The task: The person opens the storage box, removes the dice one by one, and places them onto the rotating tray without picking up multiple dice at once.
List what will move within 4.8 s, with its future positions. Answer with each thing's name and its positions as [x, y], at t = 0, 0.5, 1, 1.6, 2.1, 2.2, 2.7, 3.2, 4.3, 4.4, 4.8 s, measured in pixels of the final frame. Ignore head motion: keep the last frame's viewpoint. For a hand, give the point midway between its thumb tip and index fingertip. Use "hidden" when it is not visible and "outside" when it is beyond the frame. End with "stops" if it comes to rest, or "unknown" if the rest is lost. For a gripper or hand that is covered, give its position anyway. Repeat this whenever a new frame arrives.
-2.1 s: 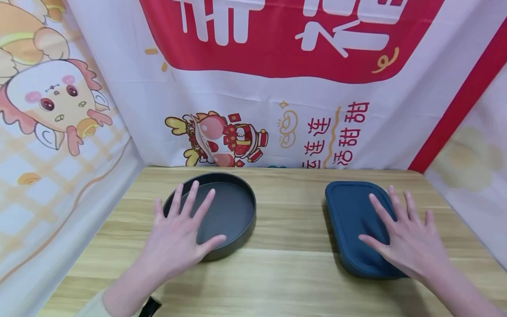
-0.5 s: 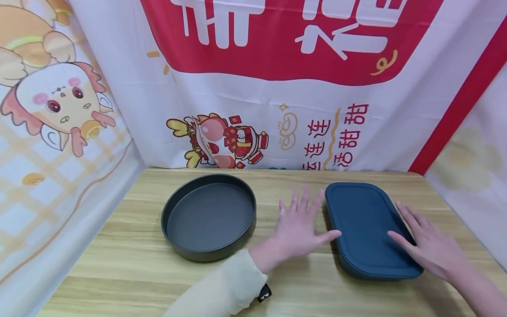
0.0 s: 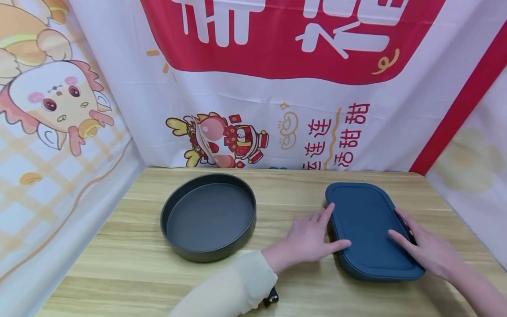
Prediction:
dark blue rectangular storage box: [368, 239] [365, 239] [351, 235] [328, 231] [316, 226] [314, 225] [310, 221] [307, 221] stops
dark blue box lid: [371, 230] [368, 229] [352, 226] [329, 219] [316, 215] [314, 213] [310, 209] [307, 209] stops
left hand: [337, 220] [335, 224] [318, 221] [296, 213] [283, 207] [282, 206] [278, 201] [275, 201] [274, 222] stops
right hand: [387, 219] [382, 220] [367, 218] [347, 215] [335, 209] [333, 208] [328, 203] [326, 204] [300, 238] [301, 243] [302, 245]

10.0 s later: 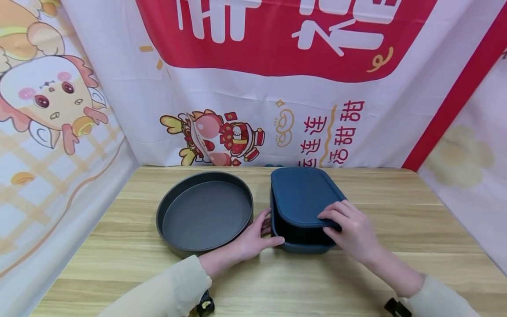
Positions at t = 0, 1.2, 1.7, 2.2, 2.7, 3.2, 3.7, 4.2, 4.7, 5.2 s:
dark blue box lid: [309, 197] [357, 186] [371, 189] [393, 194] [394, 200] [388, 207] [379, 218] [377, 219] stops
right hand: [315, 221] [378, 201] [392, 199] [417, 196] [421, 201] [419, 215] [410, 227] [406, 230] [404, 230] [391, 216]

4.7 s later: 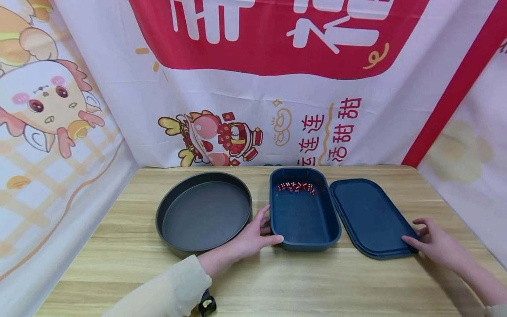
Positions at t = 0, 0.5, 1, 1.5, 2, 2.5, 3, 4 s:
left hand: [272, 217] [272, 217] [260, 227] [215, 218] [163, 208] [160, 216] stops
right hand: [404, 227] [390, 213] [358, 198] [328, 188] [308, 180] [292, 182] [290, 191] [291, 193]

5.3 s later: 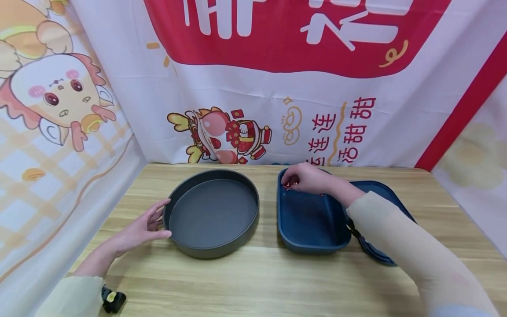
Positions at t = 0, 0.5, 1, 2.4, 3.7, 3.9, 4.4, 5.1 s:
red die with white dots: [287, 186] [254, 185] [225, 199] [233, 214] stops
right hand: [282, 186] [248, 187] [221, 199] [245, 196] [292, 191] [292, 190] [293, 191] [295, 194]

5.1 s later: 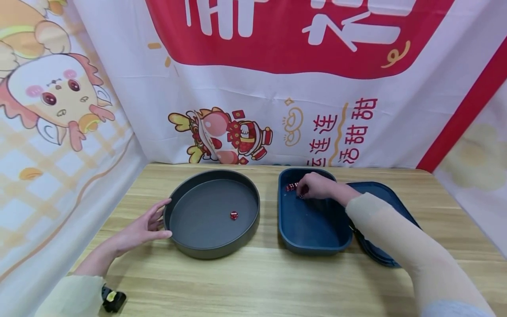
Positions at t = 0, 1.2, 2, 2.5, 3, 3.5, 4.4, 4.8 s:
red die with white dots: [302, 191] [237, 193] [205, 212] [209, 218] [212, 220] stops
right hand: [296, 195] [231, 196] [201, 213] [205, 217] [212, 208] [235, 195] [287, 191] [288, 190]

